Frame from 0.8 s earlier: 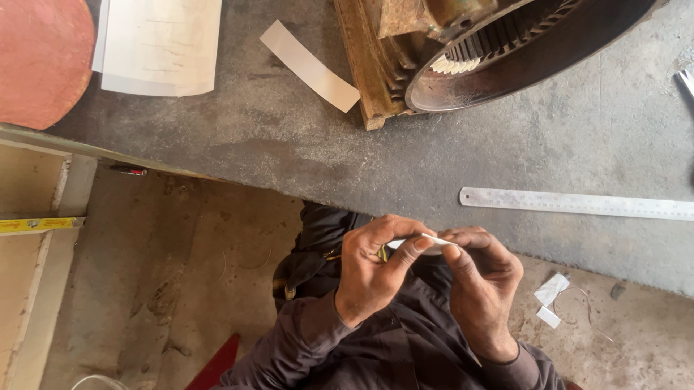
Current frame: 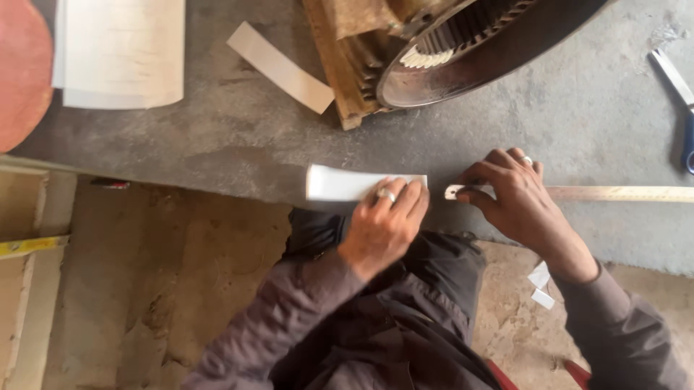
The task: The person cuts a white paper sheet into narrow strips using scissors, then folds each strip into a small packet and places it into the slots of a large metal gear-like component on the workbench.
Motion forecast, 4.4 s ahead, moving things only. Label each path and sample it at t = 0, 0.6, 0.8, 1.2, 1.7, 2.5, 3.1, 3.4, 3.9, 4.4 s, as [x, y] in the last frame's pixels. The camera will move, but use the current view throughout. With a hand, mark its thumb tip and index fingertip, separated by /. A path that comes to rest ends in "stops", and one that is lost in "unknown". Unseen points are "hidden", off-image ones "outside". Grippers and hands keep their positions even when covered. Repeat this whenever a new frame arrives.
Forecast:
white paper strip with folded ends: [364, 186] [368, 196] [368, 198] [371, 189] [372, 191] [375, 187] [378, 188] [378, 188] [377, 174] [394, 185]
long steel ruler: [575, 194] [541, 187] [536, 183] [548, 172] [545, 178] [551, 205] [552, 197] [556, 179] [547, 173] [547, 173]
left hand: [426, 209]/[422, 188] [445, 253]/[427, 197] [446, 255]/[428, 199] [443, 247]/[426, 193] [424, 237]/[417, 191] [421, 229]/[418, 189] [426, 232]/[419, 190] [426, 233]/[421, 191] [419, 224]/[406, 184] [362, 192]/[348, 161]
right hand: [462, 193]/[465, 175] [438, 187]/[434, 180] [438, 186]/[434, 180] [442, 166]/[439, 155] [440, 175]/[435, 162] [447, 216]/[443, 209] [443, 206]/[449, 196] [447, 179]/[451, 171] [431, 188]/[440, 171] [434, 196]/[448, 173]

